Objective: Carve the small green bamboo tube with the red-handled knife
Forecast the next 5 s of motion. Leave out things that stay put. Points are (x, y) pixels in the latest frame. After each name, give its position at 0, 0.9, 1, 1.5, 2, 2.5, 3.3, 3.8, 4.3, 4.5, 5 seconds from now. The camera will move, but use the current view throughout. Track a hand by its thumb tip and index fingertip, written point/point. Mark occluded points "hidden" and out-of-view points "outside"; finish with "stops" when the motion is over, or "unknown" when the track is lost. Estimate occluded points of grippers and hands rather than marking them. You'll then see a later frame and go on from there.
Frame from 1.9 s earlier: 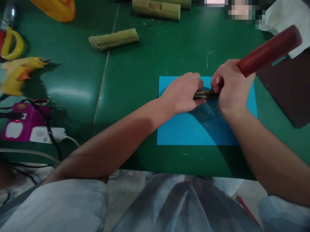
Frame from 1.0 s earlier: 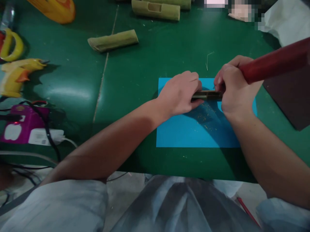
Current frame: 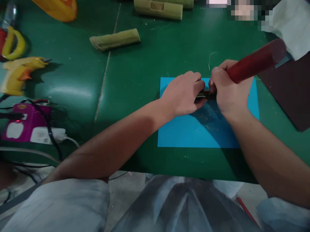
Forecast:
red-handled knife: (251, 64) (264, 56) (262, 57) (258, 57) (266, 54) (260, 58) (265, 57) (260, 58) (261, 57) (261, 57) (261, 54)
right hand: (203, 63)/(215, 82) (211, 56)/(222, 80) (213, 56)/(221, 80) (207, 56)/(221, 81) (215, 57)/(223, 81) (215, 59)/(221, 80) (214, 57)/(222, 80) (216, 69)/(219, 80) (217, 70)/(222, 82) (218, 69)/(222, 81) (213, 71)/(222, 84)

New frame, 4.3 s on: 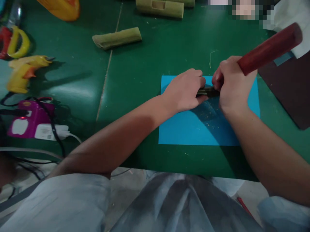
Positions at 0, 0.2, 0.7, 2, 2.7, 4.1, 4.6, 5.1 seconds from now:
red-handled knife: (262, 54) (262, 54) (262, 51) (260, 55) (262, 55) (254, 54) (259, 54) (259, 52)
right hand: (218, 68)/(223, 79) (218, 67)/(223, 78) (214, 69)/(223, 81) (213, 56)/(224, 79) (213, 51)/(223, 79) (208, 62)/(221, 81) (211, 61)/(221, 78) (209, 58)/(221, 80)

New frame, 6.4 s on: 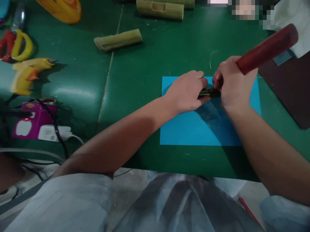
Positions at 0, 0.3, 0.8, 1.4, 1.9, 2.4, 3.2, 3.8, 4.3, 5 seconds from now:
red-handled knife: (260, 54) (256, 51) (259, 54) (262, 54) (258, 55) (264, 55) (255, 54) (263, 55) (264, 56) (252, 60)
right hand: (214, 64)/(223, 79) (211, 64)/(223, 80) (213, 63)/(221, 78) (215, 58)/(224, 79) (212, 62)/(221, 78) (214, 60)/(224, 81) (208, 65)/(222, 80) (216, 49)/(224, 79) (215, 48)/(225, 79) (207, 64)/(218, 80)

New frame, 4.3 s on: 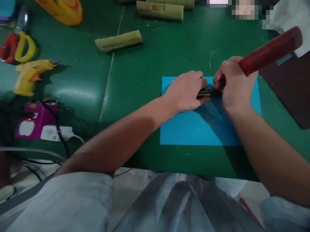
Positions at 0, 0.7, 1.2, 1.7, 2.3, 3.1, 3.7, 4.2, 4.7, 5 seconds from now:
red-handled knife: (263, 56) (251, 60) (258, 57) (253, 54) (260, 56) (257, 52) (255, 55) (259, 53) (254, 55) (264, 52)
right hand: (214, 49)/(224, 79) (206, 65)/(218, 80) (211, 56)/(222, 80) (206, 62)/(220, 81) (213, 64)/(222, 80) (208, 60)/(221, 80) (208, 57)/(221, 79) (212, 59)/(221, 79) (206, 55)/(222, 77) (211, 62)/(221, 80)

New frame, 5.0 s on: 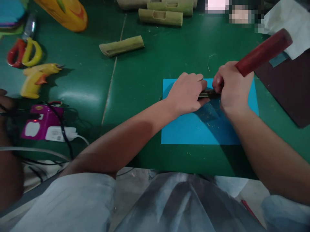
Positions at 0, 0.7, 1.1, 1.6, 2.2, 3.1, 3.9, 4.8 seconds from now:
red-handled knife: (258, 56) (268, 63) (266, 65) (259, 66) (247, 58) (256, 59) stops
right hand: (209, 65)/(219, 82) (216, 60)/(223, 86) (217, 65)/(225, 86) (210, 68)/(220, 87) (208, 72)/(219, 82) (216, 72)/(221, 82) (218, 70)/(222, 80) (211, 64)/(221, 81)

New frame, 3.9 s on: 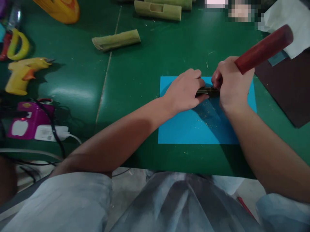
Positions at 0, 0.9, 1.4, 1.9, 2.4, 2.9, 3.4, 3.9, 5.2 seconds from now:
red-handled knife: (257, 54) (256, 54) (262, 52) (259, 53) (252, 56) (252, 54) (252, 55) (253, 55) (247, 55)
blue paper sheet: (208, 111) (208, 111) (208, 111) (208, 111) (208, 111) (208, 111) (208, 111) (207, 111) (201, 111)
left hand: (204, 95)/(200, 94) (204, 94)/(200, 93) (204, 94)/(200, 93) (204, 95)/(199, 93) (203, 96)/(199, 92) (201, 97)/(198, 91) (191, 116)/(190, 79) (191, 117)/(193, 82) (195, 99)/(193, 95)
right hand: (218, 68)/(222, 79) (210, 61)/(220, 79) (212, 53)/(221, 78) (214, 56)/(221, 79) (210, 62)/(219, 78) (209, 61)/(219, 76) (209, 56)/(218, 76) (207, 57)/(217, 78) (207, 71)/(215, 83)

